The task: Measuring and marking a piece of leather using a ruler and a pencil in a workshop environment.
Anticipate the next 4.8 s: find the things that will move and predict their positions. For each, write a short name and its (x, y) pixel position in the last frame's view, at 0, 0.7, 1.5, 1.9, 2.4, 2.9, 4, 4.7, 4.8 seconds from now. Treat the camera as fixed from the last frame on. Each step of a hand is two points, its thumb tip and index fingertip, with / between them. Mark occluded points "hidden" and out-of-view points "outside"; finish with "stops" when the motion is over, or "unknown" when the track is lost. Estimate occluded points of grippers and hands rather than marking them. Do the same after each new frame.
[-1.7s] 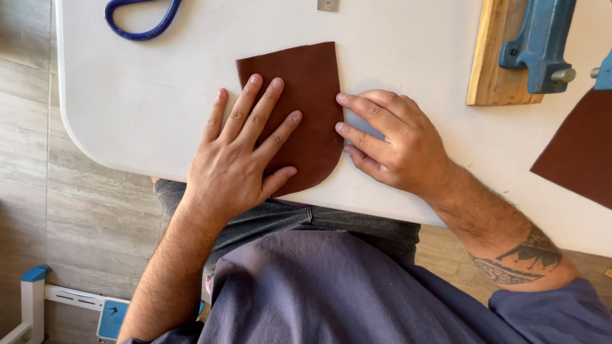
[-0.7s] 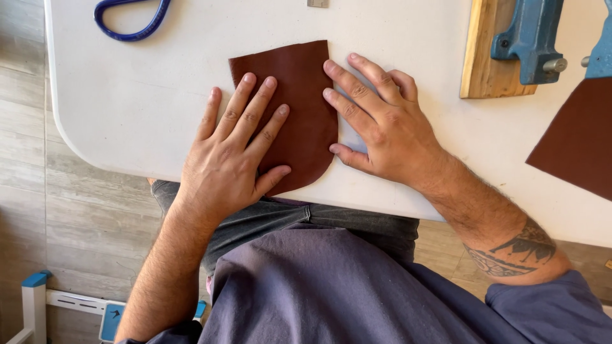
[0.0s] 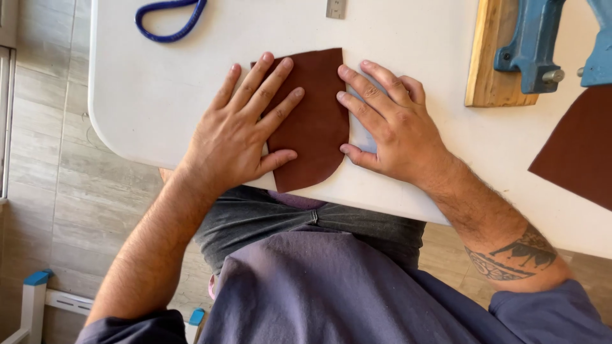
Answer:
brown leather piece with rounded corners: (304, 118) (281, 113) (280, 115) (281, 113) (280, 115) (280, 115) (280, 115) (299, 154) (299, 158)
blue-handled scissors: (175, 13) (175, 13) (175, 13) (175, 13) (175, 13) (205, 2) (327, 224) (381, 259) (382, 262)
left hand: (303, 156)/(303, 86) (304, 150)/(255, 87) (318, 144)/(310, 79) (319, 141)/(309, 76) (310, 119)/(277, 33) (210, 6)/outside (332, 214)/(323, 202) (349, 249)/(334, 173) (350, 247)/(333, 174)
right hand: (341, 145)/(342, 97) (351, 133)/(356, 91) (351, 148)/(352, 125) (333, 193)/(335, 169) (338, 201)/(346, 170) (342, 194)/(352, 164) (304, 259)/(331, 192) (366, 281)/(367, 229) (366, 281)/(366, 236)

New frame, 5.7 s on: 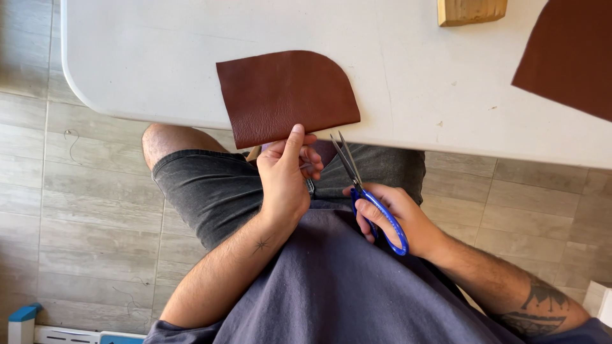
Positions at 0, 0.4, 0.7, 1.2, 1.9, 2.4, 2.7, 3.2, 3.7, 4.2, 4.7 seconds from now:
blue-handled scissors: (363, 194) (358, 189) (355, 184) (358, 178) (353, 163) stops
left hand: (300, 128)/(314, 138) (331, 156)/(328, 137) (326, 130)/(327, 96) (317, 124)/(326, 98) stops
right hand: (354, 197)/(356, 220) (348, 192)/(347, 217) (349, 191)/(340, 195) (352, 187)/(341, 181) (346, 173)/(337, 170) (345, 172)/(337, 172) (345, 172)/(339, 173) (345, 173)/(340, 176) stops

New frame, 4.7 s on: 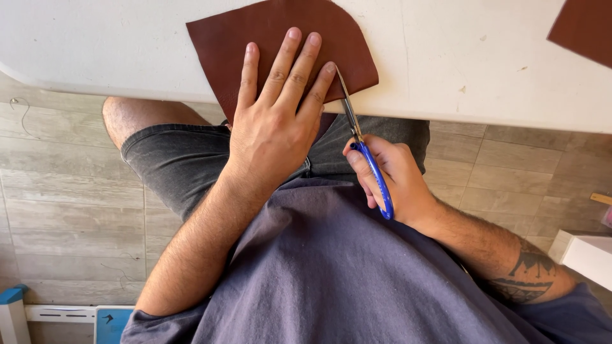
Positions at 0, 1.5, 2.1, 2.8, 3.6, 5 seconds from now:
brown leather piece with rounded corners: (281, 54) (285, 59) (278, 33) outside (274, 15) (297, 77)
blue-handled scissors: (360, 143) (456, 29) (450, 9) outside outside (437, 138)
left hand: (319, 97)/(332, 64) (286, 57)/outside (280, 32)/outside (309, 37)/(312, 42) (284, 48)/(273, 9) (269, 145)/(245, 131)
right hand: (350, 153)/(344, 160) (447, 66)/(489, 6) (438, 48)/outside (446, 36)/outside (451, 26)/outside (419, 151)/(406, 130)

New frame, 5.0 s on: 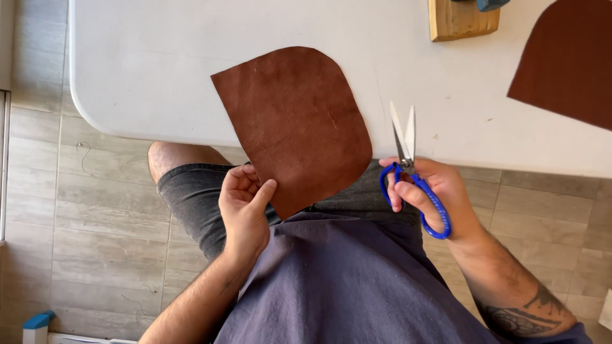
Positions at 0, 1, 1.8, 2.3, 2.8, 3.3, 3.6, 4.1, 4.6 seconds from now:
brown leather piece with rounded corners: (296, 126) (276, 85) (282, 86) (253, 68) (245, 61) (226, 42) stops
blue-handled scissors: (408, 174) (429, 82) (433, 74) stops
steel ruler: hidden hidden hidden hidden hidden hidden outside (320, 54) (241, 304)
left hand: (273, 180)/(254, 168) (210, 110)/(212, 85) (287, 135)/(280, 93) (269, 100)/(249, 61) (264, 89)/(240, 49) unknown
right hand: (393, 184)/(383, 167) (433, 102)/(448, 64) (434, 97)/(451, 59) (431, 94)/(446, 59) (430, 98)/(444, 64) (435, 93)/(458, 70) (431, 90)/(453, 65) (427, 95)/(447, 70) (390, 174)/(444, 102)

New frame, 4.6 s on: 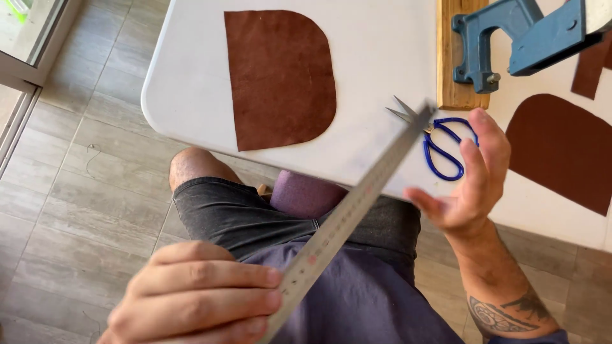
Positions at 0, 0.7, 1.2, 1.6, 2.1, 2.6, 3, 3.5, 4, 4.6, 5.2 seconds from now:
brown leather piece with rounded corners: (280, 79) (281, 75) (268, 100) (275, 100) stops
steel ruler: (346, 218) (380, 193) (395, 200) (390, 184) (395, 180) (397, 176) stops
left hand: (253, 331)/(270, 326) (300, 125)/(295, 101) (251, 149)/(265, 130) (260, 140)/(274, 125) (263, 139)/(277, 127) (265, 137)/(277, 127) (266, 137)/(277, 127) (267, 137)/(277, 127) (268, 138)/(278, 127) (267, 136)/(278, 127) (265, 141)/(284, 123)
right hand: (407, 195)/(457, 142) (411, 216)/(410, 189) (403, 211)/(407, 194) (402, 199)/(406, 180) (408, 192)/(410, 175) (410, 188)/(412, 172) stops

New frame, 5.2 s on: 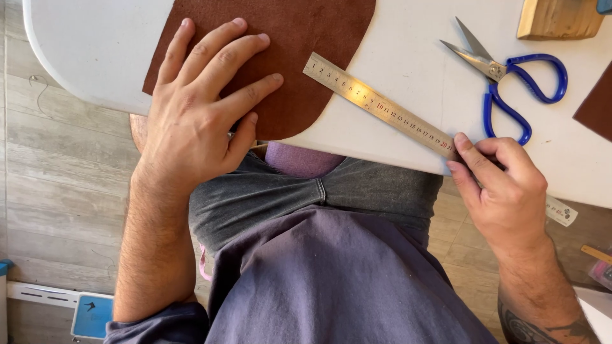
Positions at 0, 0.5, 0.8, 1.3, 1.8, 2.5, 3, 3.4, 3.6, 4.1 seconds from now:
steel ruler: (438, 140) (438, 140) (439, 139) (440, 140) (439, 139) (439, 139) (439, 138) (436, 138) (431, 145) (428, 149)
left hand: (253, 111)/(281, 80) (292, 111)/(301, 53) (295, 108)/(307, 57) (297, 108)/(308, 58) (297, 108)/(307, 58) (295, 109)/(306, 58) (296, 108)/(307, 57) (297, 113)/(289, 56) stops
right hand: (454, 158)/(459, 137) (454, 158)/(459, 136) (454, 158)/(459, 136) (454, 158)/(459, 136) (454, 158)/(459, 136) (454, 157)/(460, 136) (454, 157)/(460, 136) (456, 156)/(462, 137) (452, 163)/(457, 144) (449, 167)/(454, 149)

